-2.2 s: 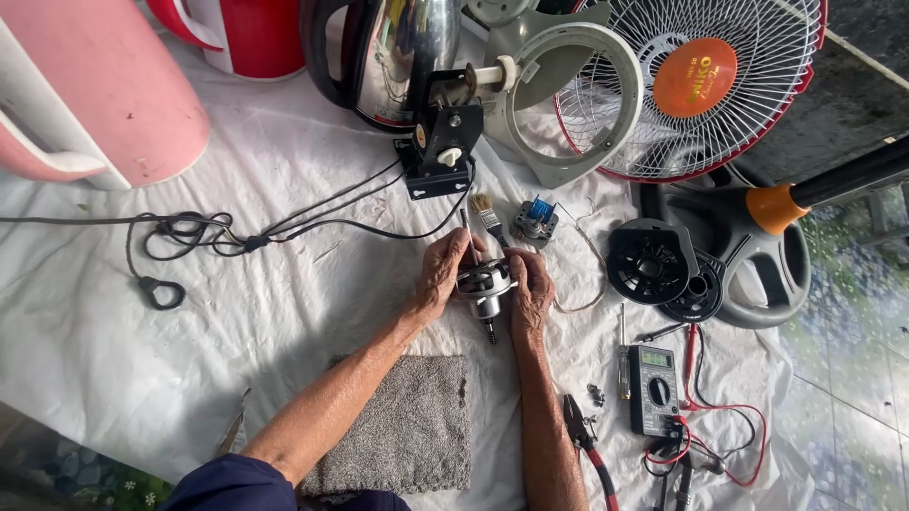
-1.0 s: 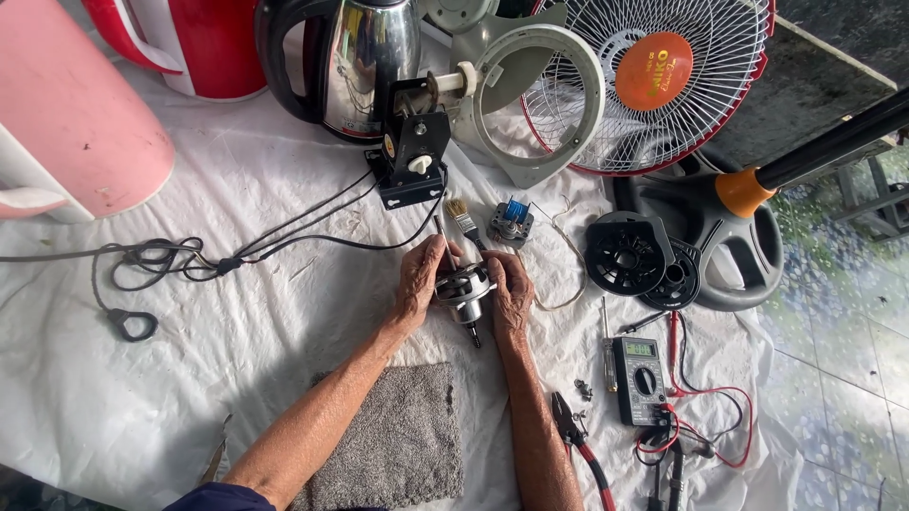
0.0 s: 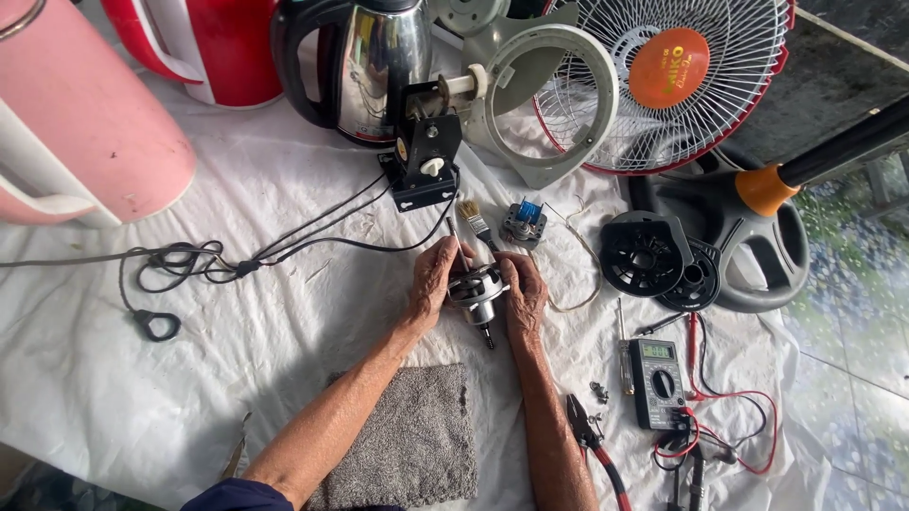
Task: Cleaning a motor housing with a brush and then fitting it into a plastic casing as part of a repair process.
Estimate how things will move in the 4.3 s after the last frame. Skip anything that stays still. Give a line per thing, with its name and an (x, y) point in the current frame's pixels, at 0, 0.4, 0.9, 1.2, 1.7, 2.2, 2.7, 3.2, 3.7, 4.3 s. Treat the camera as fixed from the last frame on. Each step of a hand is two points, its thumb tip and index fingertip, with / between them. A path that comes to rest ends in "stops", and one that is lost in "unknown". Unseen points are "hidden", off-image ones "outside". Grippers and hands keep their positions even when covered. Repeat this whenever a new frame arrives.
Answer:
black-handled paintbrush: (486, 236) (483, 235) (486, 236) (481, 235) (474, 236) (506, 268) (480, 275) (483, 270) (497, 238) (483, 239)
right hand: (505, 260)/(498, 254) (504, 258)/(498, 253) (505, 258)/(498, 253) (504, 258)/(498, 252) (504, 257)/(497, 252) (585, 258)/(574, 258) (555, 247)/(554, 262) (562, 253)/(561, 262) (563, 246)/(560, 239) (517, 249)/(516, 242)

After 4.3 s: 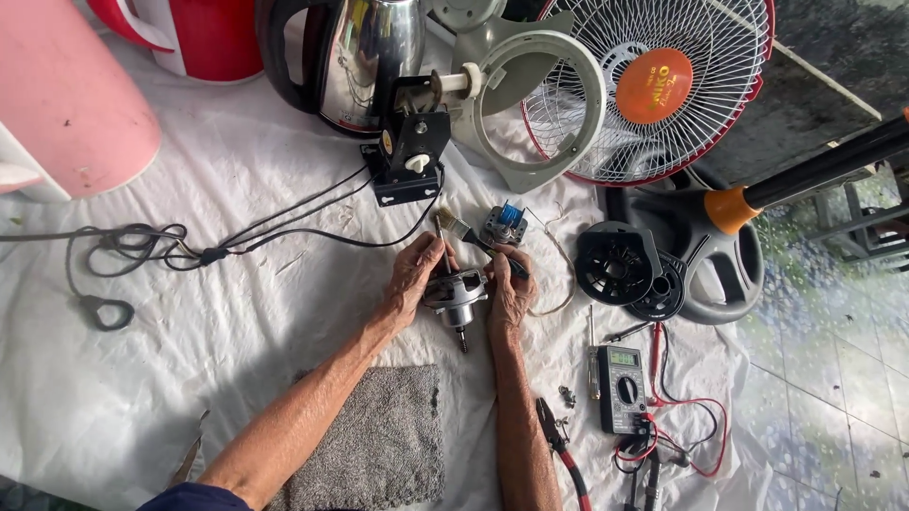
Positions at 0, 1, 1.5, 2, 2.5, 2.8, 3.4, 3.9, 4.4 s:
metal motor housing with rotor shaft: (454, 295) (434, 280) (431, 282) (432, 284) (431, 289) (437, 291) (452, 281) stops
black-handled paintbrush: (477, 243) (478, 246) (483, 279) (440, 239) (437, 263) (459, 249) stops
left hand: (440, 242)/(450, 257) (400, 231)/(417, 242) (398, 230)/(417, 244) (401, 230)/(419, 245) (401, 232)/(420, 246) (412, 231)/(428, 246) (426, 231)/(442, 232) (434, 237)/(449, 245) (439, 238)/(453, 250)
right hand: (501, 253)/(500, 245) (512, 251)/(512, 247) (548, 268)/(537, 268) (473, 256)/(468, 248) (477, 301)/(474, 298) (449, 322)/(434, 331) (461, 313)/(455, 321) (447, 315)/(460, 332) (473, 312)/(475, 310)

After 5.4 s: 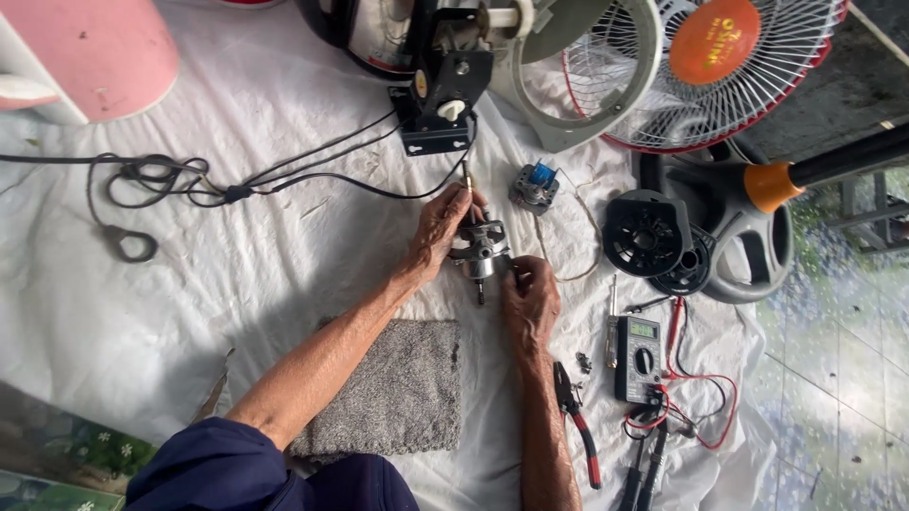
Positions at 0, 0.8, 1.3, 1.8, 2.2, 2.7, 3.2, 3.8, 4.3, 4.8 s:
black-handled paintbrush: (500, 253) (514, 226) (515, 209) (516, 217) (507, 216) (508, 216) (504, 213) (504, 213) stops
right hand: (501, 273)/(511, 261) (566, 218)/(555, 223) (536, 234)/(523, 224) (515, 238)/(514, 229) stops

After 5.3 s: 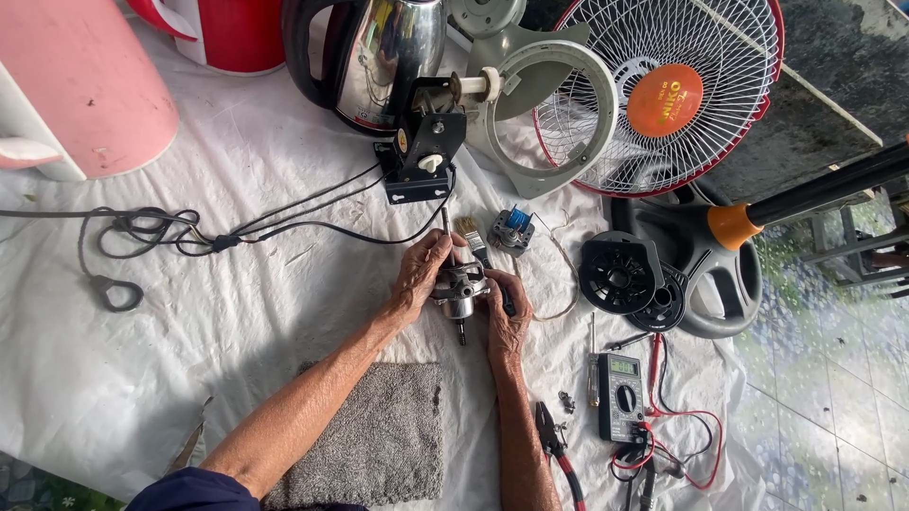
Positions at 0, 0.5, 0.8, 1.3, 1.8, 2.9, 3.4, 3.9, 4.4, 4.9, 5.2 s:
black-handled paintbrush: (481, 255) (482, 256) (481, 255) (483, 255) (481, 255) (481, 254) (480, 257) (481, 255) (482, 254) (487, 256) (503, 262)
right hand: (490, 278)/(488, 272) (491, 278)/(489, 272) (488, 279)/(488, 273) (490, 279)/(486, 272) (491, 279)/(487, 272) (490, 279)/(486, 273) (489, 280)/(487, 274) (489, 281)/(486, 274) (489, 279)/(487, 271) (481, 280)/(492, 265) (497, 274)/(505, 261)

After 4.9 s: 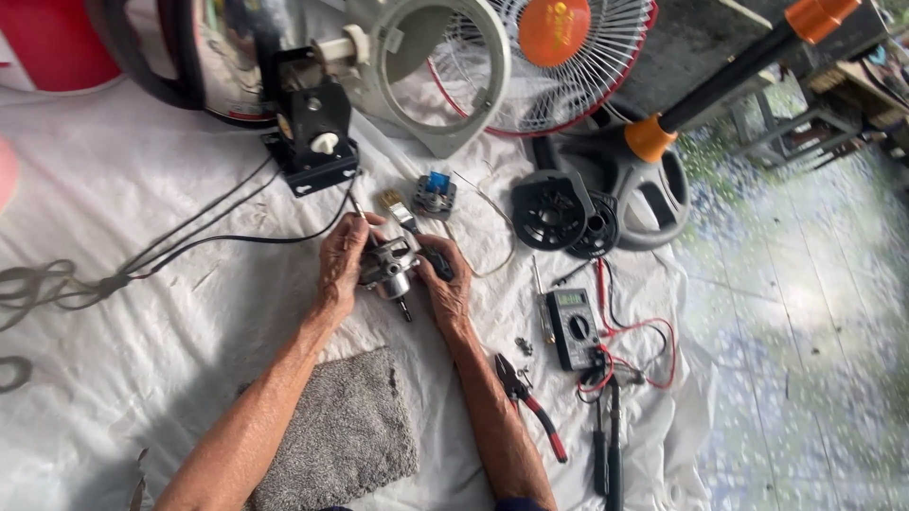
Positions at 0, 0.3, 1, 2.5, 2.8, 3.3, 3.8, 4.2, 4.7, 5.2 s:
black-handled paintbrush: (412, 229) (427, 231) (415, 208) (408, 225) (407, 224) (408, 223) (406, 222) (405, 221) (408, 224) (400, 223)
right hand: (411, 255)/(420, 237) (424, 245)/(431, 230) (427, 181)/(424, 200) (427, 243)/(422, 235) (427, 243)/(424, 236) (427, 243)/(424, 235) (421, 243)/(419, 235) (425, 241)/(422, 234) (423, 242)/(422, 235) (417, 245)/(407, 237)

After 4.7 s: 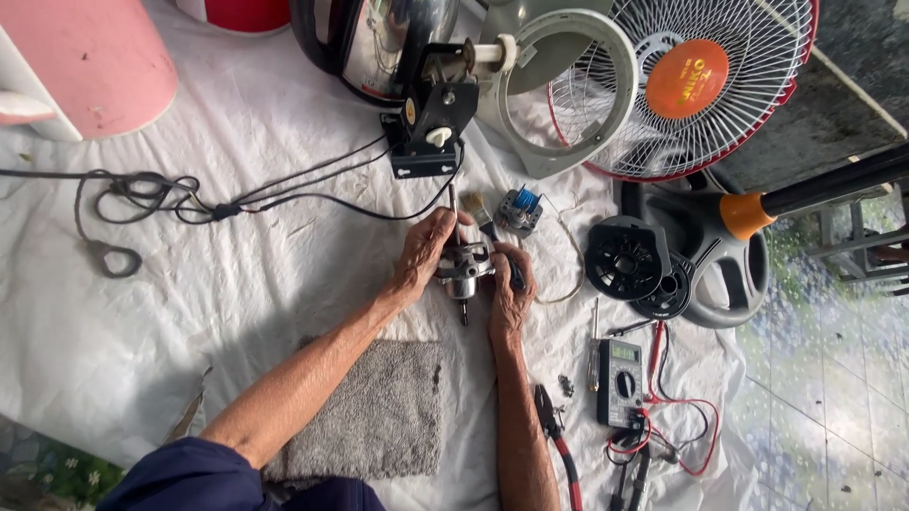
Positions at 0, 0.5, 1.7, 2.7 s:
black-handled paintbrush: (490, 231) (486, 229) (531, 236) (528, 239)
right hand: (500, 253)/(499, 245) (497, 254)/(486, 244) (517, 254)/(526, 239) (520, 225)/(524, 237)

